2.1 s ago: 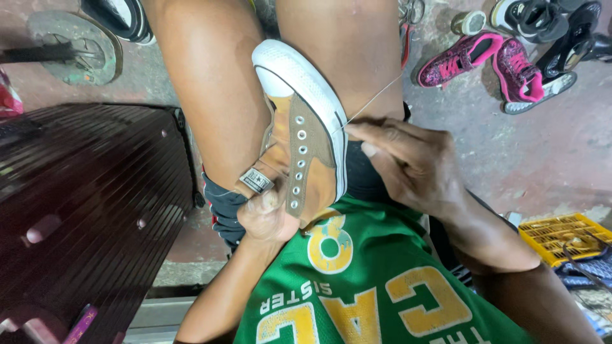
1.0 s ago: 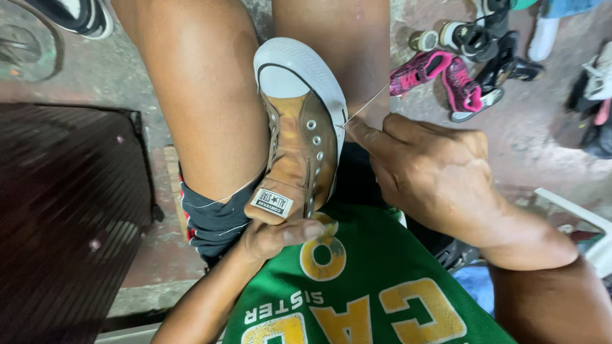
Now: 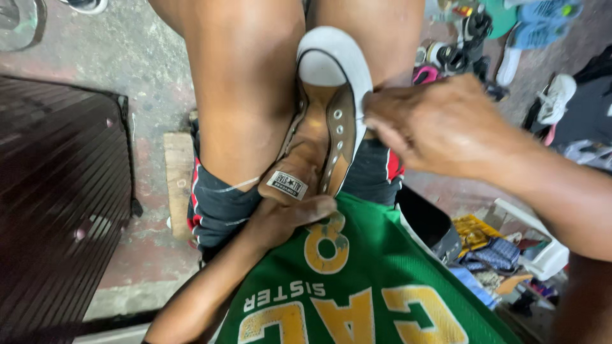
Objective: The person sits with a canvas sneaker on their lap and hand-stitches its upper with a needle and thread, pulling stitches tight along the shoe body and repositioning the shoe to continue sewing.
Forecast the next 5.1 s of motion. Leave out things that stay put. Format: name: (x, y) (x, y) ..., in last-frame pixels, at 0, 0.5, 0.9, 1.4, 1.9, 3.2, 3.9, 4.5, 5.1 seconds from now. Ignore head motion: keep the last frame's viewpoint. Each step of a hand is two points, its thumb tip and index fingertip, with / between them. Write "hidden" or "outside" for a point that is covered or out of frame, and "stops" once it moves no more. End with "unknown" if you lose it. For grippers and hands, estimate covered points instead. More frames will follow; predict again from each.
tan canvas sneaker: (321, 118) (334, 126) (341, 128) (340, 128) (332, 130) (335, 140) (294, 125) stops
brass-handled stitching awl: (390, 115) (418, 121) (423, 119) (425, 121) (422, 126) hidden hidden (377, 110) (397, 118)
white sewing thread: (244, 183) (260, 201) (261, 207) (279, 201) (252, 180) (253, 188) (236, 171) (234, 174) (365, 120)
left hand: (323, 206)/(327, 174) (163, 229)/(154, 222) (239, 213)/(238, 214) (270, 206)/(260, 197) (279, 212)/(293, 211) (353, 140)/(351, 141) (300, 164)/(300, 165) (297, 168)/(298, 166) (303, 180)/(299, 160)
right hand: (376, 125)/(377, 114) (399, 125)/(400, 118) (404, 121)/(399, 112) (403, 125)/(399, 112) (402, 125)/(395, 117) (333, 118)/(319, 108) (397, 126)/(386, 115) (371, 118)/(413, 111) (404, 128)/(401, 112)

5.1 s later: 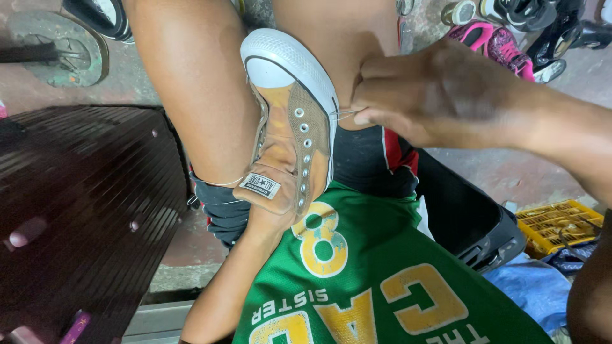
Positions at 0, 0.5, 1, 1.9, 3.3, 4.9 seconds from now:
tan canvas sneaker: (289, 124) (290, 125) (291, 126) (293, 93) (306, 123) (298, 112)
brass-handled stitching awl: (358, 112) (357, 108) (356, 105) (372, 99) (417, 110) hidden
white sewing thread: (344, 114) (231, 183) (346, 111) (360, 107) (353, 112) (359, 92)
left hand: (307, 179)/(302, 158) (306, 181)/(305, 163) (294, 183)/(297, 184) (356, 123)/(347, 107) (306, 120)/(298, 94) (347, 155)/(303, 73)
right hand: (368, 123)/(361, 105) (373, 122)/(353, 107) (363, 115)/(388, 90) (383, 104)/(400, 84) (377, 110)/(375, 97) (483, 19)/(497, 9)

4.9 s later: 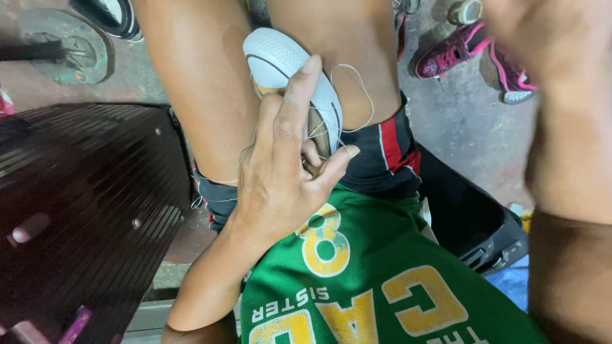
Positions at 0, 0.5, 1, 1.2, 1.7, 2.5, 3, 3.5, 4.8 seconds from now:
tan canvas sneaker: (298, 110) (301, 114) (299, 115) (300, 112) (295, 127) (284, 136) (285, 137) (293, 118) (284, 122)
brass-handled stitching awl: hidden hidden hidden (399, 105) (411, 114) (360, 110) (355, 112) (389, 129) (325, 136)
white sewing thread: (361, 91) (323, 132) (327, 31) (343, 64) (364, 114) (342, 97) (338, 102) (355, 122) (297, 53)
left hand: (348, 154)/(303, 70) (355, 154)/(314, 73) (347, 153)/(302, 75) (353, 149)/(302, 65) (229, 182)/(202, 142) (248, 201)/(237, 232) (215, 238)/(203, 242) (282, 184)/(288, 178) (289, 184)/(287, 180)
right hand: (489, 16)/(504, 6) (332, 92)/(345, 80) outside (426, 98)/(410, 66) (402, 104)/(406, 65) (310, 129)/(332, 75) (311, 127)/(331, 76) (365, 163)/(357, 65) (288, 125)/(309, 127)

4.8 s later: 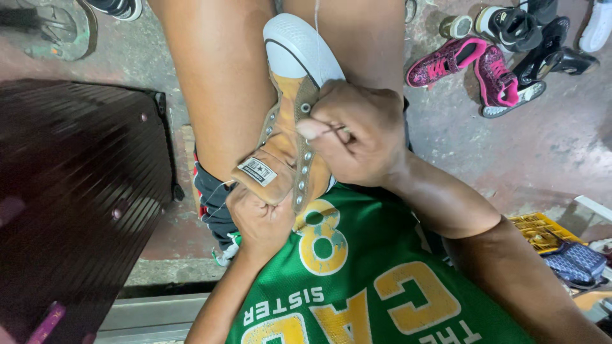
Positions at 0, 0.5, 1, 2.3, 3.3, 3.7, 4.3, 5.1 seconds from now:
tan canvas sneaker: (292, 117) (295, 120) (298, 116) (301, 121) (303, 111) (287, 107) (290, 109) (295, 126)
brass-handled stitching awl: (342, 134) (348, 109) (354, 85) (379, 132) (354, 107) hidden hidden (390, 107)
white sewing thread: (318, 48) outside outside (373, 75) (373, 75) (373, 75) (373, 75) (230, 179)
left hand: (290, 180)/(289, 176) (287, 190)/(283, 200) (291, 204)/(283, 197) (262, 190)/(272, 151) (329, 201)/(295, 204) (322, 198)/(300, 195) (328, 190)/(302, 181) (244, 227)/(257, 216)
right hand: (307, 120)/(326, 123) (297, 95)/(324, 117) (312, 65)/(325, 76) (372, 128)/(355, 106) (380, 122)/(360, 100) (368, 115)/(349, 88) (345, 107)/(341, 82) (365, 110)/(366, 100)

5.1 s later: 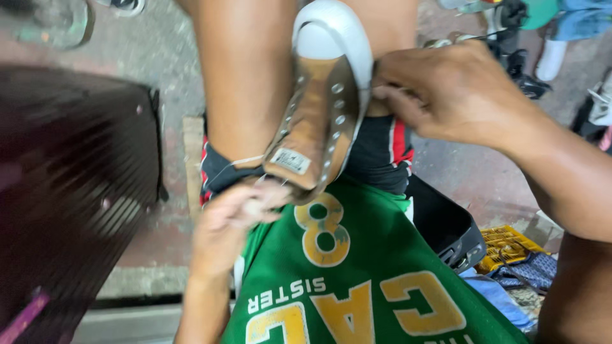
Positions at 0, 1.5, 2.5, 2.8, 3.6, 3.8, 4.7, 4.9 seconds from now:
tan canvas sneaker: (323, 103) (316, 112) (317, 119) (317, 120) (309, 116) (308, 113) (345, 91) (348, 92)
brass-handled stitching awl: (406, 94) (420, 97) (388, 102) (378, 103) hidden hidden (396, 102) (416, 119)
white sewing thread: (244, 162) (247, 158) (243, 164) (239, 167) (242, 163) (241, 162) (380, 93) (383, 92)
left hand: (253, 213)/(265, 204) (315, 152)/(316, 156) (325, 137)/(326, 137) (322, 140)/(325, 139) (309, 184)/(308, 180) (308, 177)/(306, 174) (376, 101)/(381, 72) (377, 99)/(382, 68)
right hand: (383, 96)/(384, 88) (399, 101)/(395, 94) (396, 107)/(410, 100) (395, 111)/(404, 104) (387, 99)/(386, 87) (365, 87)/(402, 84) (402, 108)/(396, 100) (398, 101)/(378, 131)

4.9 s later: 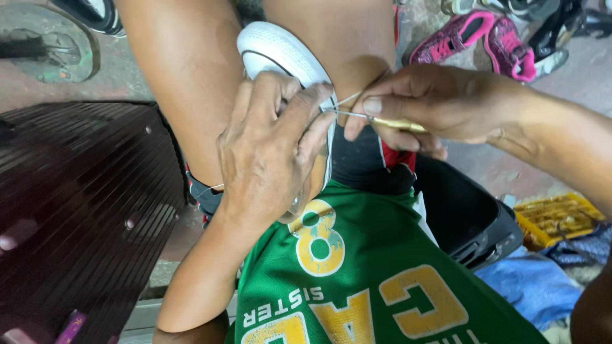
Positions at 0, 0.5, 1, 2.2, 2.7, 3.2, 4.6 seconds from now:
tan canvas sneaker: (295, 117) (290, 116) (283, 117) (291, 122) (290, 111) (284, 108) (280, 130)
brass-handled stitching awl: (392, 123) (365, 107) (409, 103) (368, 105) (347, 116) hidden (347, 107)
white sewing thread: (348, 99) (346, 99) (348, 98) (298, 106) (306, 122) (324, 62) (329, 96)
left hand: (331, 117)/(326, 86) (328, 116)/(320, 93) (319, 119)/(311, 88) (283, 107)/(275, 61) (347, 143)/(305, 37) (351, 148)/(289, 44) (235, 200)/(224, 198)
right hand: (366, 108)/(354, 139) (394, 114)/(379, 104) (411, 118)/(410, 106) (354, 113)/(359, 92) (335, 120)/(336, 104) unknown

